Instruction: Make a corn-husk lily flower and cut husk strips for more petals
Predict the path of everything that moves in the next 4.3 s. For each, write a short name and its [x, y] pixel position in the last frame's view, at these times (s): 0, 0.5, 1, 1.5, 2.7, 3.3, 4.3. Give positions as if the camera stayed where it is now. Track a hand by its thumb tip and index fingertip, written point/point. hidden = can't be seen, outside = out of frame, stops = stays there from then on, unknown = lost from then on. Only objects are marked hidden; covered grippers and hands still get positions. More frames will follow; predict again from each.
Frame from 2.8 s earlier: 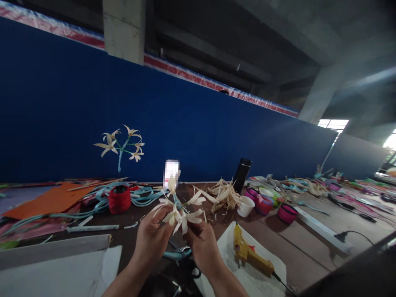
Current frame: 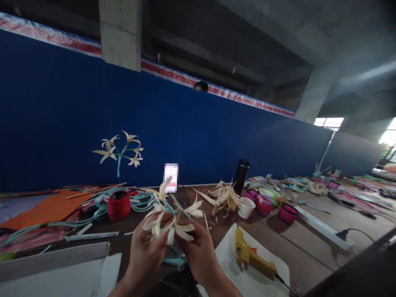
corn-husk lily sprig with teal stem: [173, 214] [182, 200] [196, 171] [189, 177] [186, 187] [178, 194] [168, 201]
left hand: [173, 223]/[175, 215] [178, 220]/[178, 205] [181, 215]/[181, 210] [175, 212]/[176, 209] [164, 207]/[162, 206] [158, 202]/[158, 202] unknown
right hand: [173, 239]/[176, 230] [176, 228]/[172, 221] [189, 196]/[184, 194] [186, 202]/[182, 201] [183, 210]/[179, 212] [180, 216]/[177, 216] [176, 224]/[173, 224]

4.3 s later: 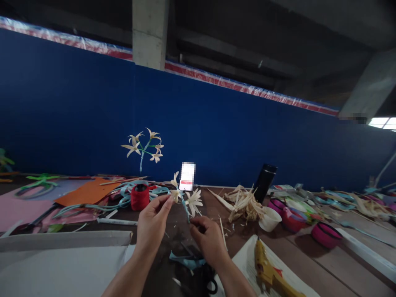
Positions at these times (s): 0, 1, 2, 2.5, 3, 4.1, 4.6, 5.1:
corn-husk lily sprig with teal stem: [184, 200] [182, 200] [182, 200] [181, 201] [180, 201] [191, 198] stops
right hand: [191, 225]/[188, 224] [189, 229]/[185, 226] [190, 228]/[186, 226] [189, 230]/[185, 227] [189, 230]/[185, 228] [198, 218]/[194, 218] [204, 216]/[201, 212] [204, 213]/[202, 210]

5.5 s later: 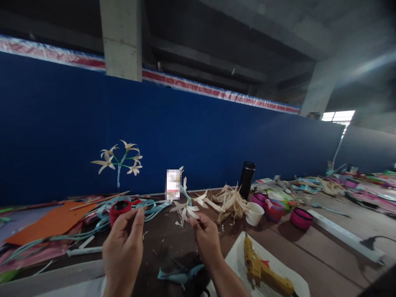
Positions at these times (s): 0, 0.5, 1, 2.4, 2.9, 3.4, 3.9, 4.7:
corn-husk lily sprig with teal stem: [187, 200] [200, 188] [206, 181] [161, 215] [176, 220] [181, 225] [181, 230] [180, 229]
right hand: [192, 218]/[188, 215] [204, 209]/[200, 206] [204, 208]/[200, 206] [180, 231]/[180, 231] [213, 225]/[209, 234] [208, 221]/[204, 226] [204, 231]/[208, 241] [202, 234]/[204, 240]

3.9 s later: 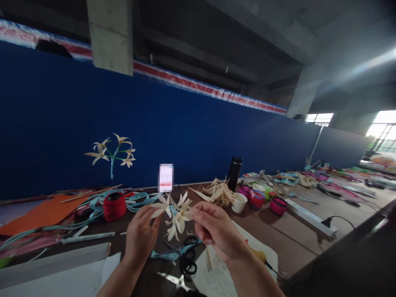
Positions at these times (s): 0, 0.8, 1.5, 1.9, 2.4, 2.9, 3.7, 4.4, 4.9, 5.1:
right hand: [191, 209]/[195, 218] [189, 211]/[192, 218] [180, 215]/[182, 221] [179, 215]/[180, 217] [177, 219]/[181, 219] [177, 214]/[182, 217] [178, 214]/[181, 204] [210, 218]/[209, 229] [199, 214]/[200, 220] [197, 213]/[200, 217]

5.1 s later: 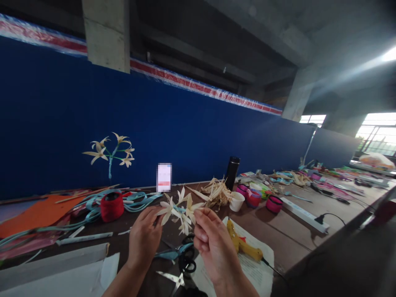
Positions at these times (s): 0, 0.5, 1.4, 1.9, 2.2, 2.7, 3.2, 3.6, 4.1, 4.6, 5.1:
left hand: [163, 215]/[167, 210] [166, 214]/[168, 211] [171, 215]/[172, 213] [171, 214]/[171, 214] [170, 215]/[171, 213] [171, 217]/[173, 214] [167, 221]/[173, 215] [167, 221]/[173, 216] [167, 221]/[173, 218] [171, 220]/[172, 223] [171, 220]/[173, 223]
right hand: [197, 212]/[200, 216] [199, 211]/[199, 215] [194, 211]/[195, 214] [193, 211]/[197, 219] [190, 212]/[193, 212] [190, 214]/[186, 215] [185, 215]/[184, 214] [183, 214]/[184, 218] [183, 214]/[184, 221] [183, 212]/[183, 211] [184, 212]/[185, 212]

